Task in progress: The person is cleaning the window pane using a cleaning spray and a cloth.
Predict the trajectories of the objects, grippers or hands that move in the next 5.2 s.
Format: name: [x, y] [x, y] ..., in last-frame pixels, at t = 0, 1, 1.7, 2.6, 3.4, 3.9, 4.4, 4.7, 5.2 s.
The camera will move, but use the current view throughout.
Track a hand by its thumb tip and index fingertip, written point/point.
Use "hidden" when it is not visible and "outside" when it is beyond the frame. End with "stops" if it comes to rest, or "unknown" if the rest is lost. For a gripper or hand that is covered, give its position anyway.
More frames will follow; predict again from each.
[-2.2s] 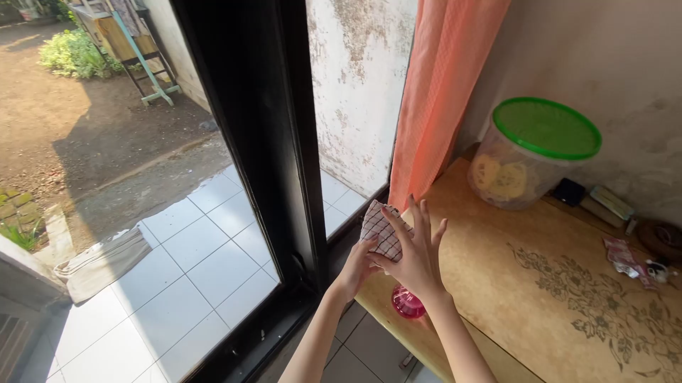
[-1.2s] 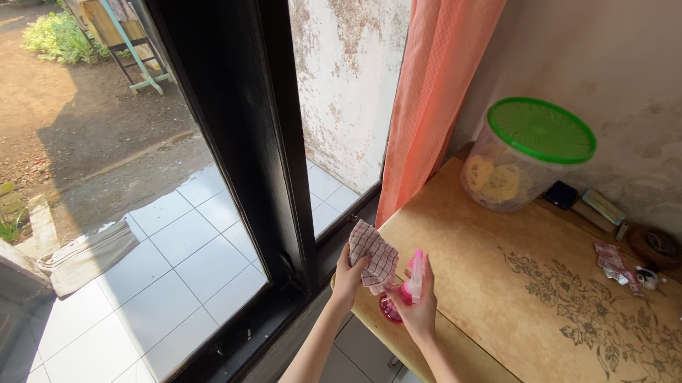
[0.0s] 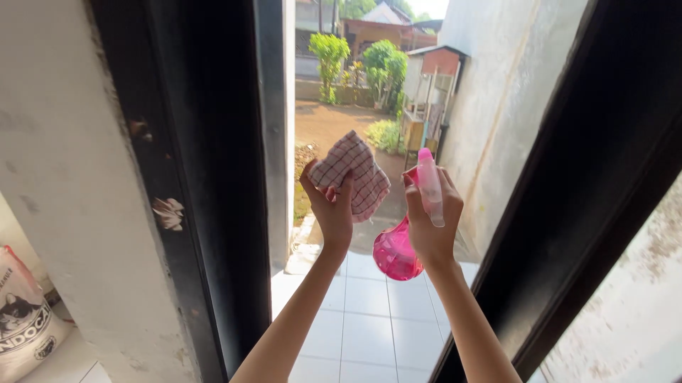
pink and white checkered cloth: [354, 177] [354, 171] [443, 196] outside outside outside [532, 341] [483, 256] [414, 175]
pink spray bottle: [409, 229] [413, 266] [514, 321] outside outside outside outside hidden hidden
left hand: [350, 177]/[317, 159] [347, 169]/[344, 151] [457, 225]/[458, 188] outside outside outside [509, 349]/[525, 329] [485, 272]/[500, 264] [413, 192]/[425, 173]
right hand: [409, 180]/[408, 179] [409, 212]/[405, 219] [500, 268]/[492, 255] outside outside outside outside [483, 285]/[486, 271] [427, 185]/[442, 179]

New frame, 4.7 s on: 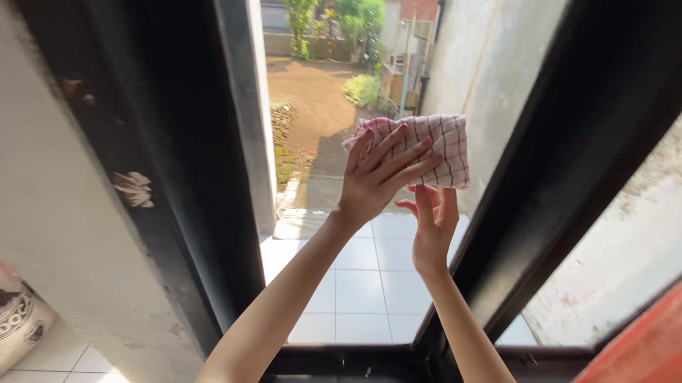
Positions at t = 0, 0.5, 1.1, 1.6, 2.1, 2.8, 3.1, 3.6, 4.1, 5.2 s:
pink and white checkered cloth: [416, 152] [323, 56] [319, 64] [355, 64] [302, 97] [408, 102] [334, 96] [368, 146] [388, 56] outside
left hand: [418, 173]/[435, 158] [329, 84]/[336, 50] [333, 100]/[312, 56] [270, 96]/[266, 57] [275, 114]/[265, 60] [289, 117]/[287, 73] [287, 114]/[285, 66] [286, 99]/[286, 58] [289, 105]/[281, 61] [280, 106]/[241, 49]
right hand: [417, 189]/[420, 172] [341, 68]/[361, 58] [301, 69]/[320, 28] [325, 61]/[337, 18] [270, 110]/[264, 75] [387, 91]/[417, 55] [298, 93]/[308, 51] [340, 154]/[341, 129] [363, 38]/outside outside

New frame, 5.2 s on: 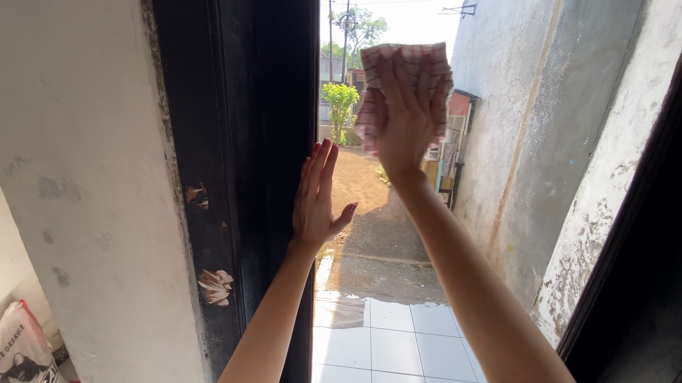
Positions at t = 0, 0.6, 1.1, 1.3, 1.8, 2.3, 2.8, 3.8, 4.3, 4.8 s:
pink and white checkered cloth: [405, 96] [370, 205] [494, 31] outside [409, 152] [519, 54] [453, 160] [481, 122] [576, 123] [497, 108]
left hand: [358, 199]/[331, 147] [353, 205]/[340, 147] [383, 35]/outside [411, 10]/outside [381, 189]/[378, 128] [372, 180]/[380, 137] [406, 159]/[378, 108] [442, 158]/[410, 100] [429, 153]/[422, 102] [429, 155]/[420, 103]
right hand: [379, 84]/[383, 63] [337, 238]/[336, 217] [437, 94]/[431, 40] outside [378, 188]/[366, 149] [453, 110]/[461, 41] [413, 208]/[401, 160] [430, 168]/[430, 112] [524, 125]/[568, 82] [440, 141]/[451, 85]

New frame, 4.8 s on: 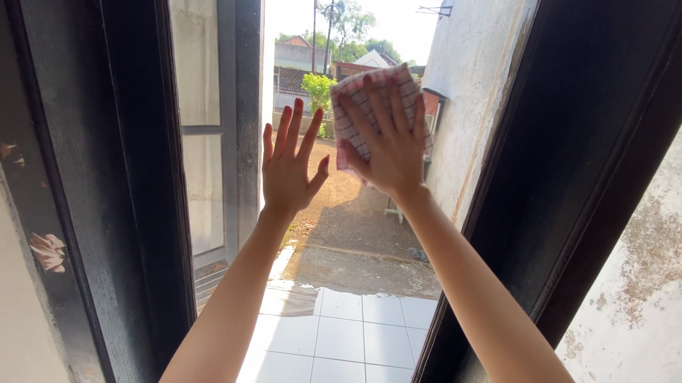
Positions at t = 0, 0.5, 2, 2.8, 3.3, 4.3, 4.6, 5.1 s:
pink and white checkered cloth: [380, 119] [443, 140] [374, 158] [360, 205] [426, 196] [418, 209] [369, 193] [446, 161]
right hand: [338, 142]/[343, 99] [406, 138]/[445, 110] [338, 178]/[340, 142] [331, 220]/[340, 189] [388, 199]/[415, 170] [388, 214]/[416, 187] [335, 206]/[343, 172] [411, 162]/[441, 129]

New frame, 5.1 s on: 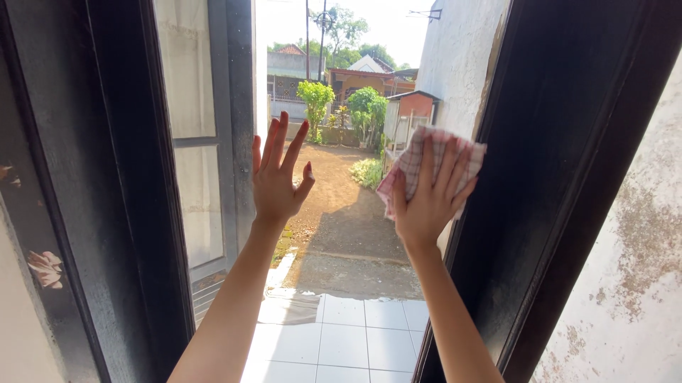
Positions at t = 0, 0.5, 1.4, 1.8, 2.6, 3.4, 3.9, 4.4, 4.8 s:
pink and white checkered cloth: [433, 171] [369, 143] [403, 115] [339, 187] [311, 139] [309, 155] [306, 152] [236, 167] [267, 208]
left hand: [306, 162]/[305, 125] [311, 165]/[311, 128] [304, 163]/[298, 125] [295, 165]/[291, 122] [293, 170]/[274, 130] [210, 207]/[195, 170] [209, 207]/[191, 169] [202, 208]/[187, 170] [199, 211]/[190, 171]
right hand: [398, 172]/[428, 140] [333, 162]/[341, 124] [372, 103]/[413, 76] [308, 202]/[307, 169] [275, 147]/[276, 112] [273, 170]/[272, 134] [273, 167]/[272, 132] [205, 183]/[189, 154] [239, 237]/[220, 211]

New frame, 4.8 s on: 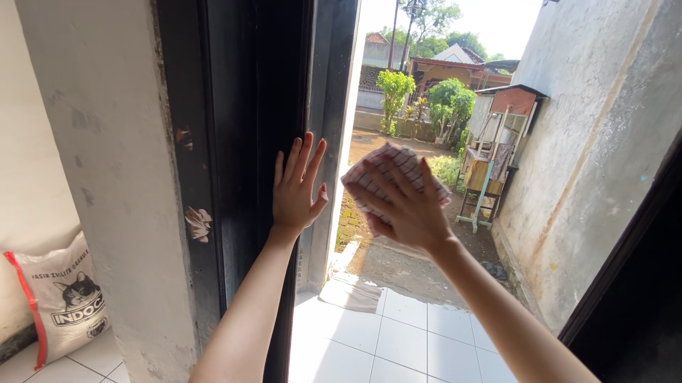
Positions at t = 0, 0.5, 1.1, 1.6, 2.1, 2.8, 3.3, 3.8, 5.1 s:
pink and white checkered cloth: [394, 185] [376, 95] [389, 150] [347, 98] [395, 190] [331, 213] [460, 247] [450, 264] outside
left hand: [323, 183]/[321, 142] [312, 186]/[315, 145] [316, 177]/[315, 140] [317, 182]/[303, 143] [322, 187]/[308, 144] [322, 186]/[317, 144] [325, 184]/[319, 146] [333, 198]/[331, 164] outside
right hand: [362, 213]/[348, 185] [333, 109]/[341, 63] [352, 178]/[345, 142] [308, 125]/[303, 81] [359, 214]/[352, 183] [301, 232]/[304, 203] [424, 277]/[414, 243] [407, 289]/[414, 252] outside

